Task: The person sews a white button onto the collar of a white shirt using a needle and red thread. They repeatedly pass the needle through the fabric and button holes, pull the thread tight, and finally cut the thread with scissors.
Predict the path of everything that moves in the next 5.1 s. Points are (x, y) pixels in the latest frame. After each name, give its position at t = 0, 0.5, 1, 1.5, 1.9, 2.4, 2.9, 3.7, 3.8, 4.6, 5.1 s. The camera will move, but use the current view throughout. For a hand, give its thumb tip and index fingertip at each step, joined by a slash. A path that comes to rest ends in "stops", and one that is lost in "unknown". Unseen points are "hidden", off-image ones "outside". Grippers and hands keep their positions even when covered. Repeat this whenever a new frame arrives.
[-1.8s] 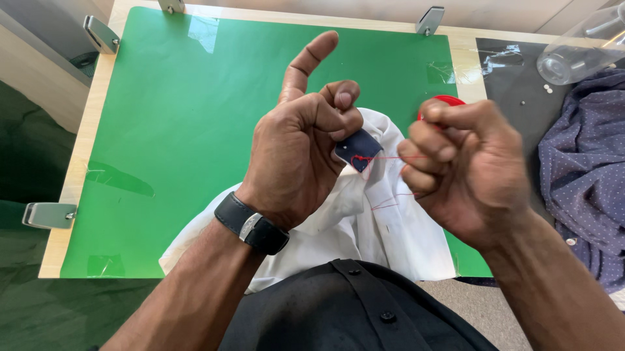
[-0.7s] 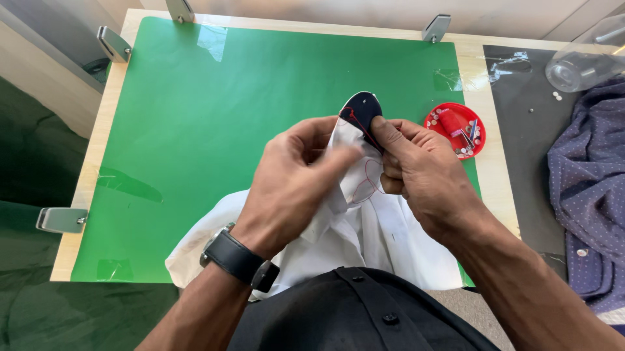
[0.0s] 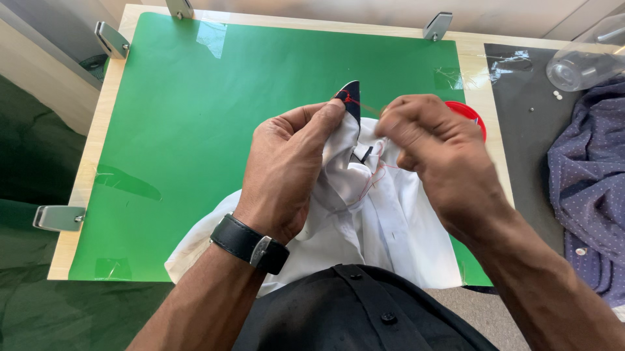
needle with red thread: (373, 168) (375, 162) (380, 157) (380, 168) (376, 182) (382, 194) (385, 196) (377, 198) (376, 199) (384, 190) (388, 186)
left hand: (334, 102)/(351, 110) (340, 104)/(355, 114) (343, 115)/(352, 128) (361, 120)/(351, 120) (350, 121)/(359, 129) (366, 144)/(376, 127) (370, 150)/(355, 146) (357, 147)/(353, 141) (358, 145)/(351, 140) (357, 141)/(358, 99) (368, 122)/(351, 88)
right hand: (385, 125)/(374, 141) (424, 93)/(417, 116) (443, 92)/(444, 112) (436, 113)/(448, 133) (371, 136)/(379, 133) (375, 139)/(365, 143) (373, 149)/(363, 157) (372, 148)/(364, 154) (370, 151)/(361, 154) (391, 130)/(380, 139) (391, 138)/(378, 137)

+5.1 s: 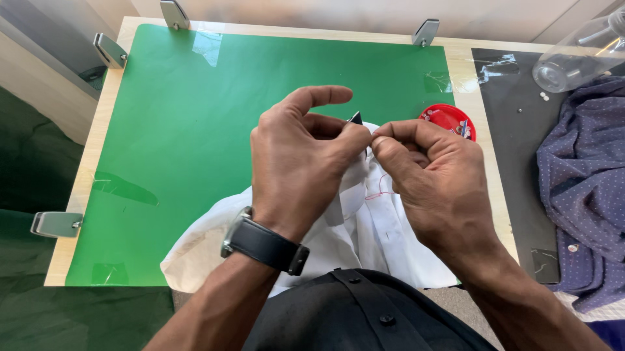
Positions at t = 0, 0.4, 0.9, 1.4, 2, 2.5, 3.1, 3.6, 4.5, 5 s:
white shirt with navy collar trim: (330, 229) (339, 230) (331, 226) (341, 228) (300, 213) (337, 221) (335, 222) stops
needle with red thread: (378, 191) (378, 196) (389, 189) (407, 241) stops
left hand: (360, 130)/(343, 96) (370, 135)/(353, 113) (339, 133)/(359, 114) (378, 150)/(355, 96) (381, 182)/(379, 97) (375, 132)/(371, 139) (371, 146)/(363, 143) (363, 128)/(353, 140) (378, 127)/(374, 142) (385, 165)/(386, 157)
right hand: (383, 144)/(371, 144) (382, 150)/(368, 152) (439, 121)/(423, 127) (399, 172)/(406, 159) (411, 141)/(388, 153) (415, 145)/(395, 152) (385, 164)/(374, 172) (385, 188)/(362, 181) (412, 161)/(382, 146) (394, 166)/(370, 163)

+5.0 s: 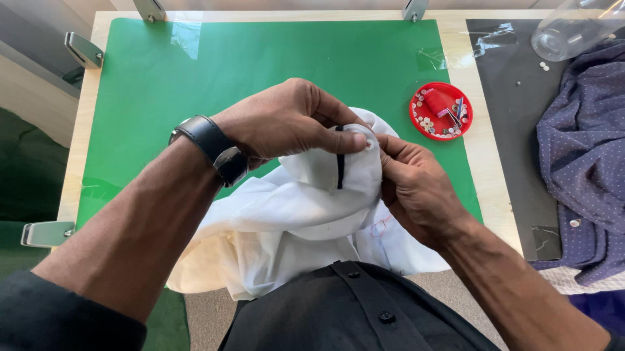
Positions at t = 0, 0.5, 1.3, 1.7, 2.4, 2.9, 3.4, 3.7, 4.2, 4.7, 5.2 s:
needle with red thread: (380, 226) (380, 226) (380, 226) (380, 226) (380, 226) (372, 212) (379, 211) (376, 209) (369, 204) (373, 204) (370, 199)
silver and blue nail clipper: (456, 113) (456, 113) (456, 113) (456, 113) (456, 113) (456, 113) (450, 120) (443, 101) hidden (370, 157) (396, 122)
left hand: (361, 145)/(364, 137) (365, 139)/(370, 123) (347, 123)/(353, 99) (355, 128)/(367, 118) (353, 158)/(365, 145) (373, 141)/(374, 134) (350, 139)/(349, 140) (330, 160)/(348, 147) (326, 134)/(329, 123) (321, 165)/(331, 149) (321, 172)/(337, 162)
right hand: (373, 146)/(349, 145) (392, 154)/(364, 145) (368, 195)/(358, 195) (370, 195)/(361, 200) (432, 130)/(429, 128) (419, 125)/(424, 119) (435, 124)/(445, 117) (446, 109)/(453, 114) (392, 112)/(363, 109) (377, 176)/(399, 124) (437, 129)/(415, 116)

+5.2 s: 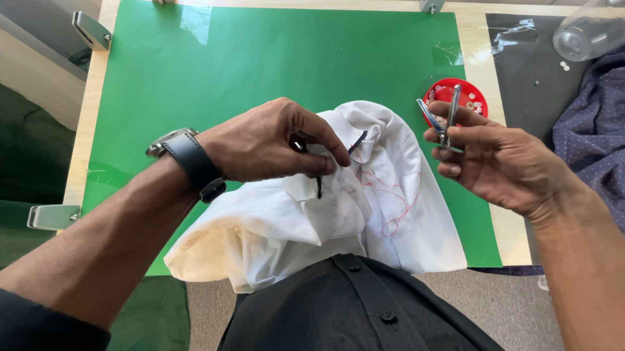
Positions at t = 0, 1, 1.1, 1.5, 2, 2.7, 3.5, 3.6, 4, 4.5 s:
left hand: (336, 168)/(352, 159) (360, 156)/(369, 102) (356, 149)/(367, 94) (344, 133)/(360, 87) (345, 162)/(374, 92) (344, 168)/(367, 88) (344, 170)/(370, 93) stops
right hand: (456, 130)/(433, 115) (406, 140)/(394, 119) (405, 143)/(390, 117) (396, 162)/(406, 120) (400, 162)/(403, 129) (411, 153)/(405, 133) (389, 157)/(379, 127) stops

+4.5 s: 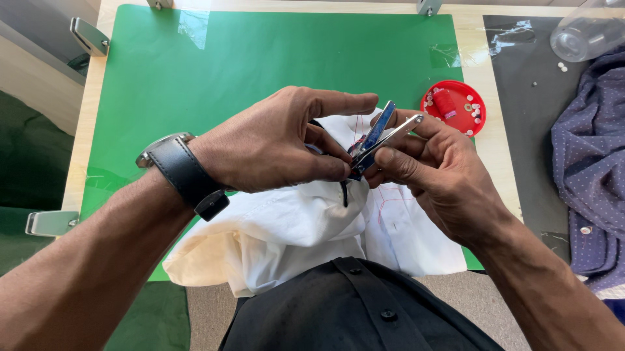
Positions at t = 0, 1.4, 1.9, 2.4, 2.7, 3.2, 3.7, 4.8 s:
white shirt with navy collar trim: (320, 214) (320, 211) (321, 214) (318, 216) (314, 214) (311, 217) (310, 212) (311, 206)
silver and blue nail clipper: (380, 139) (412, 141) (387, 173) hidden hidden hidden hidden hidden
left hand: (343, 170)/(368, 93) (334, 168)/(344, 38) (338, 164)/(375, 68) (340, 154)/(377, 87) (335, 162)/(355, 58) (346, 170)/(341, 17) (349, 150)/(362, 81) (338, 87)/(324, 103)
right hand: (384, 157)/(372, 126) (414, 143)/(405, 146) (376, 187)/(391, 167) (354, 187)/(366, 163) (358, 193)/(367, 183) (358, 195)/(372, 190) (368, 174)/(351, 166) (359, 188)/(349, 188)

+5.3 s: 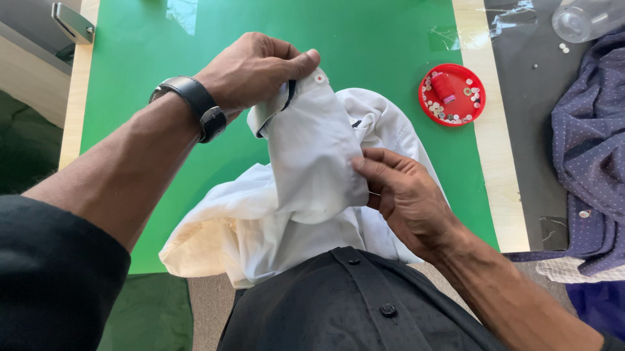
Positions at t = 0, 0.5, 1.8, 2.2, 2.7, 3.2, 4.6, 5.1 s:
needle with red thread: hidden (341, 110) (354, 157) (350, 155) (368, 170) (373, 174) (370, 170) (369, 164)
silver and blue nail clipper: hidden hidden (365, 171) (364, 169) (406, 145) (441, 133) (437, 126) (437, 126)
left hand: (316, 58)/(309, 86) (317, 83)/(307, 103) (328, 166)/(336, 156) (330, 158)/(335, 147) (338, 167)/(344, 151) (340, 156)/(344, 146) (350, 153)/(354, 140) (350, 155)/(355, 144)
right hand: (362, 160)/(342, 157) (356, 156)/(343, 154) (384, 149)/(388, 144) (369, 168)/(385, 161) (407, 141)/(407, 143) (448, 132)/(451, 134) (406, 142)/(406, 140) (414, 160)/(416, 154)

